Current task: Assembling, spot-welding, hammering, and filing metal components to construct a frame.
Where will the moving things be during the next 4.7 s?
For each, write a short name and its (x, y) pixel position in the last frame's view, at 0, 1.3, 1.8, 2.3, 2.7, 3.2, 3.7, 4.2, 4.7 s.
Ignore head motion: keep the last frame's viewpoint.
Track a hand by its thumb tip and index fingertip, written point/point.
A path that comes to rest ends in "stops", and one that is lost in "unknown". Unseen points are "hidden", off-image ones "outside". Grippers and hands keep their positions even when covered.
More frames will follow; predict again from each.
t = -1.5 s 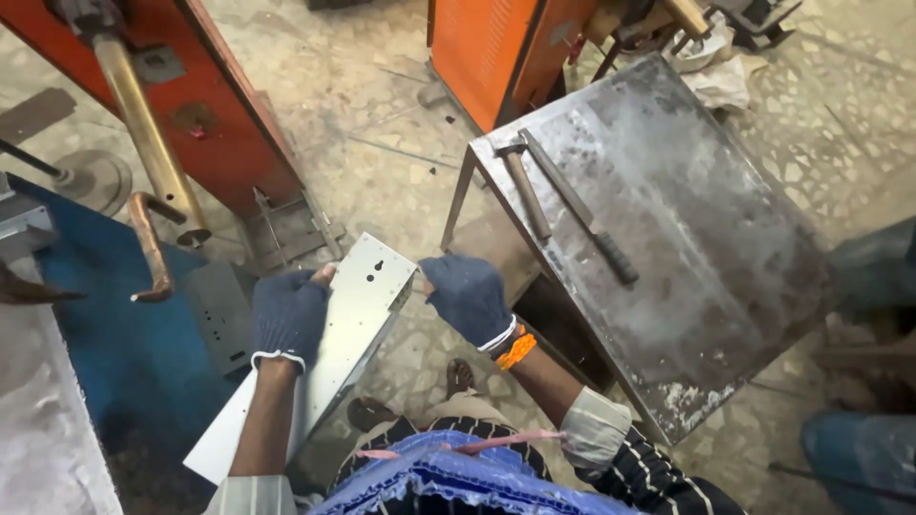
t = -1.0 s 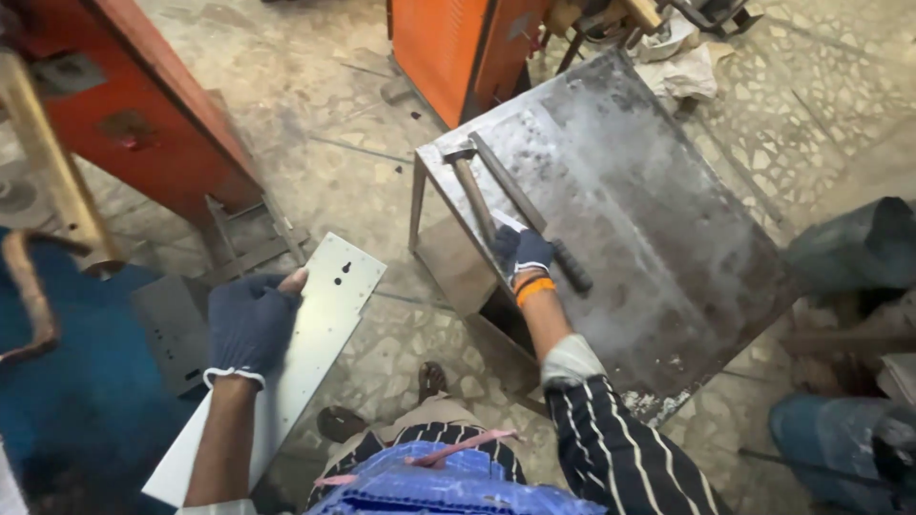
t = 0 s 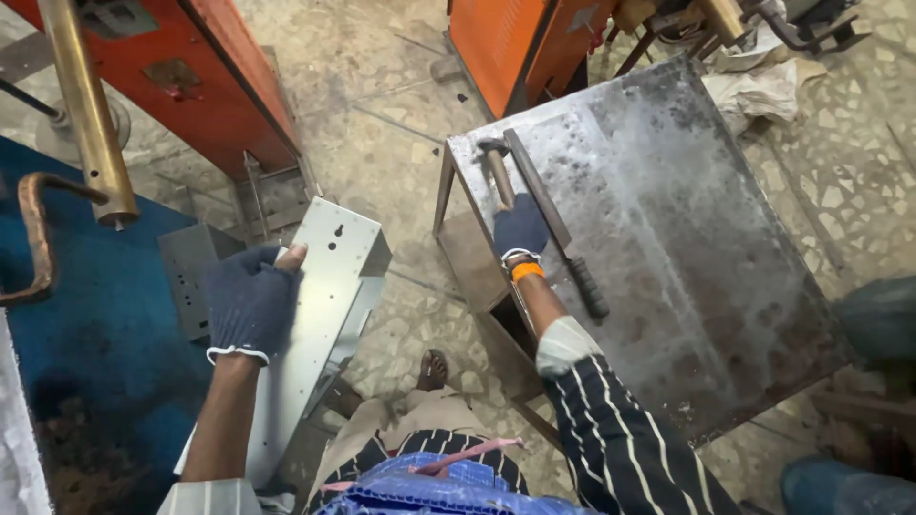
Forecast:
gray sheet-metal frame: (303, 351) (282, 351) (296, 351) (304, 334) (301, 320) (294, 328) (253, 332) (225, 347) (218, 346)
hammer: (504, 189) (384, 316) (447, 257) (502, 228) stops
long flat file with black handle: (555, 225) (555, 225) (555, 225) (555, 225) (547, 206) (362, 285) (315, 285) (306, 327) (292, 303)
left hand: (300, 248)/(291, 259) (265, 260)/(266, 247) (271, 253)/(268, 255) (273, 242)/(267, 242) (281, 229)/(275, 227) (273, 231)/(267, 224) (223, 234)/(225, 232) (202, 239)/(207, 231) (193, 250)/(195, 242)
right hand: (504, 211)/(515, 209) (411, 255)/(389, 256) (434, 227)/(447, 214) (541, 237)/(562, 228) (537, 234)/(543, 239) (369, 314)/(373, 332) (330, 309)/(340, 332) (317, 347)/(333, 371) (300, 336)/(310, 360)

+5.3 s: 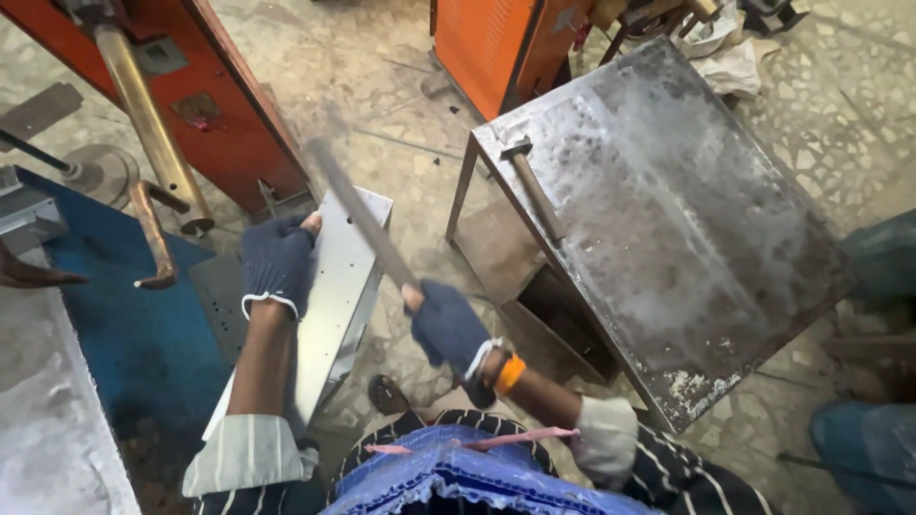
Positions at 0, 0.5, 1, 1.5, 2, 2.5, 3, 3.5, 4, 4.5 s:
gray sheet-metal frame: (332, 312) (341, 286) (349, 284) (343, 290) (335, 283) (337, 288) (342, 290) (344, 293) stops
long flat file with black handle: (398, 269) (386, 231) (393, 195) (404, 210) (395, 243) (393, 192) (395, 206) (381, 239) (397, 204) (405, 220)
left hand: (314, 217)/(310, 217) (320, 200)/(313, 196) (337, 201)/(333, 202) (326, 205)/(317, 208) (307, 194)/(303, 201) (323, 199)/(315, 211) (321, 201)/(312, 209) (318, 200)/(312, 206) (326, 209)/(319, 220) (328, 208)/(321, 221)
right hand: (405, 283)/(412, 306) (396, 248)/(407, 275) (396, 218)/(402, 244) (405, 225)/(411, 251) (406, 282)/(412, 270) (406, 239)/(413, 224) (405, 236)/(413, 229) (406, 272)/(411, 263) (407, 248)/(413, 234) (415, 251)/(421, 236)

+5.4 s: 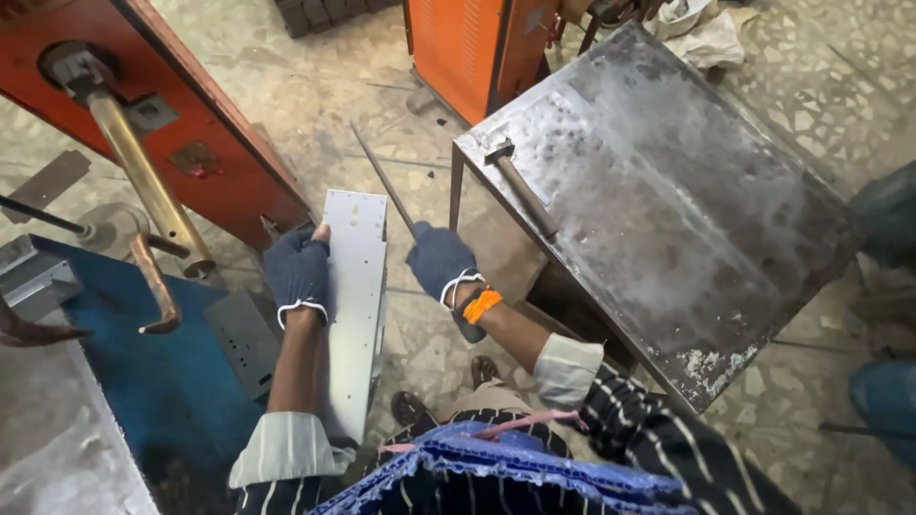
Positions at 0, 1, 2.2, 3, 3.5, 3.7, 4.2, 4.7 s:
gray sheet-metal frame: (352, 315) (368, 324) (366, 315) (367, 315) (368, 314) (370, 314) (374, 309) (376, 318)
long flat file with black handle: (412, 229) (448, 192) (434, 242) (431, 256) (420, 268) (429, 251) (466, 226) (549, 157)
left hand: (324, 228)/(318, 240) (347, 235)/(342, 244) (356, 232)/(346, 238) (351, 231)/(343, 237) (349, 225)/(342, 238) (355, 227)/(346, 239) (365, 230)/(355, 237) (359, 234)/(350, 244)
right hand: (412, 251)/(419, 240) (406, 218)/(444, 205) (418, 234)/(426, 249) (415, 245)/(424, 262) (409, 256)/(419, 274) (411, 249)/(423, 270) (454, 218)/(461, 235) (548, 178)/(550, 149)

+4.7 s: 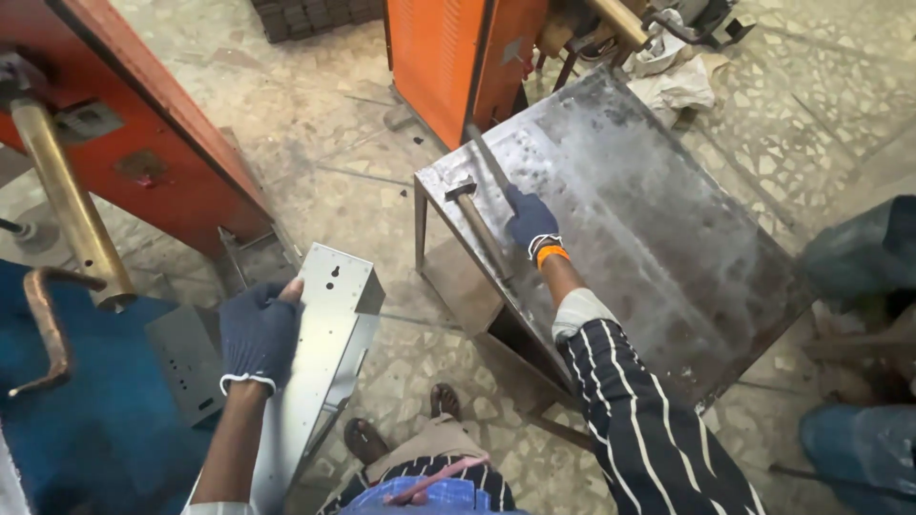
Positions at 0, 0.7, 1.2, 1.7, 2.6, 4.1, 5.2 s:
gray sheet-metal frame: (312, 375) (316, 390) (280, 420) (276, 371) (653, 314) (745, 142) (762, 137)
long flat file with black handle: (512, 196) (514, 214) stops
left hand: (297, 284)/(289, 291) (307, 281)/(302, 289) (294, 296)/(288, 307) (325, 284)/(319, 287) (484, 221)/(459, 151) (537, 230)/(529, 200) (513, 233)/(506, 212)
right hand: (512, 216)/(515, 186) (373, 320)/(367, 273) (403, 288)/(399, 263) (404, 343)/(416, 332) (581, 204)/(636, 224) (678, 93)/(703, 77) (711, 89)/(740, 80)

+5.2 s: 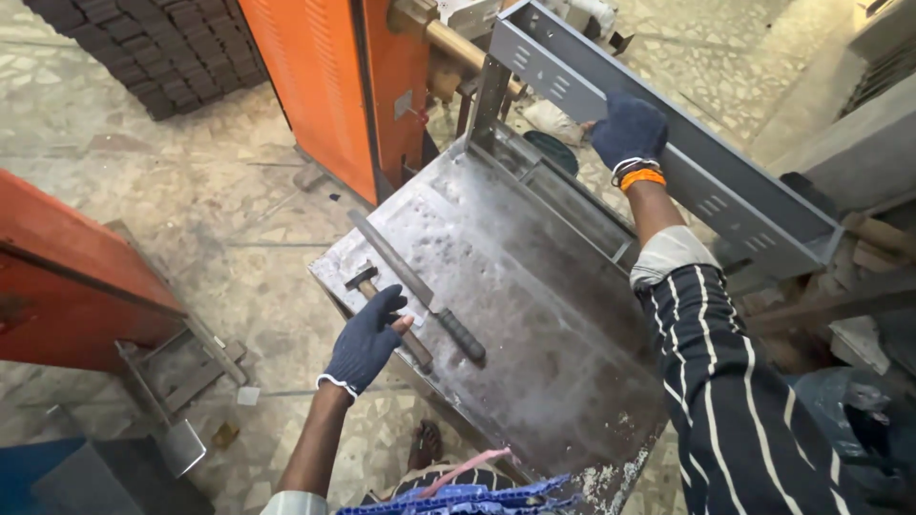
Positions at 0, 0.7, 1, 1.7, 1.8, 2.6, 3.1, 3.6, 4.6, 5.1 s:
hammer: (389, 316) (389, 316) (389, 316) (389, 316) (389, 316) (389, 316) (396, 289) stops
long flat file with black handle: (418, 288) (418, 288) (418, 288) (410, 274) (398, 281) (386, 318) (398, 316) (398, 316) (398, 316) (383, 312)
small flat metal strip: hidden hidden hidden hidden hidden hidden hidden hidden (123, 496) outside
left hand: (409, 319)/(402, 293) (399, 326)/(391, 299) (394, 326)/(386, 303) (371, 339)/(376, 341) (369, 338)/(376, 340) (350, 355)/(355, 353) (331, 376)/(336, 372) (309, 403)/(315, 394) (121, 486)/(148, 459) (96, 514)/(126, 487)
right hand: (584, 122)/(609, 110) (593, 123)/(620, 107) (536, 153)/(548, 118) (419, 287)/(423, 264) (416, 294)/(413, 271) (394, 331)/(396, 323) (398, 301)/(407, 292) (442, 284)/(449, 280) (146, 495)/(146, 485) (379, 339)/(382, 318)

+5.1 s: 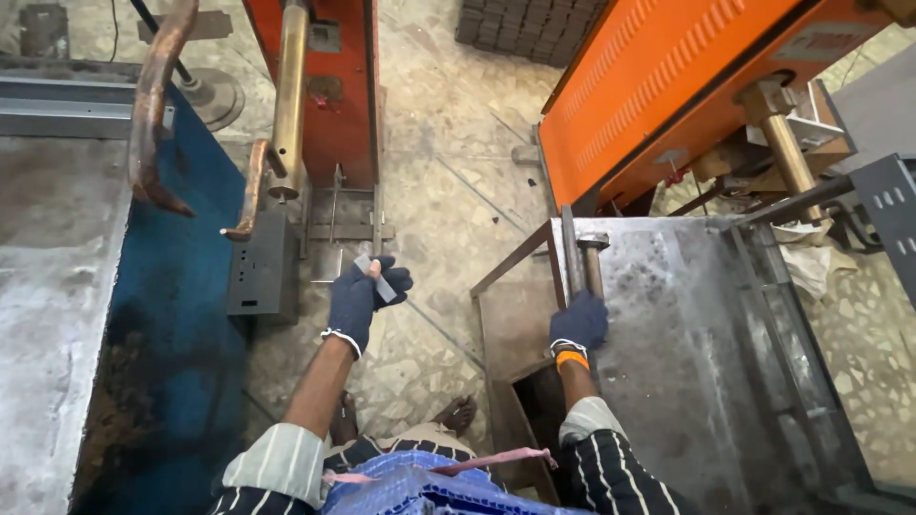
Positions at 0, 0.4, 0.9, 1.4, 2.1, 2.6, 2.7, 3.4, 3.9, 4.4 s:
long flat file with black handle: (577, 293) (568, 302) (342, 257) (271, 251) (249, 287) (230, 257) (265, 267) (329, 239) (413, 283) (559, 305)
small flat metal strip: (375, 278) (308, 291) (153, 214) hidden hidden hidden hidden hidden hidden hidden
left hand: (375, 263)/(391, 262) (299, 276)/(304, 271) (134, 200)/(175, 219) (65, 194)/(111, 218) (73, 227)/(110, 255) (62, 199)/(95, 215) (86, 211)/(123, 233) (173, 203)/(190, 211) (247, 254)/(251, 262) (444, 275)/(446, 287)
right hand: (565, 309)/(581, 296) (554, 308)/(561, 305) (358, 275)/(349, 236) (247, 265)/(241, 232) (245, 301)/(251, 266) (217, 275)/(231, 251) (254, 289)/(273, 268) (311, 257)/(324, 235) (410, 305)/(429, 287) (551, 314)/(570, 309)

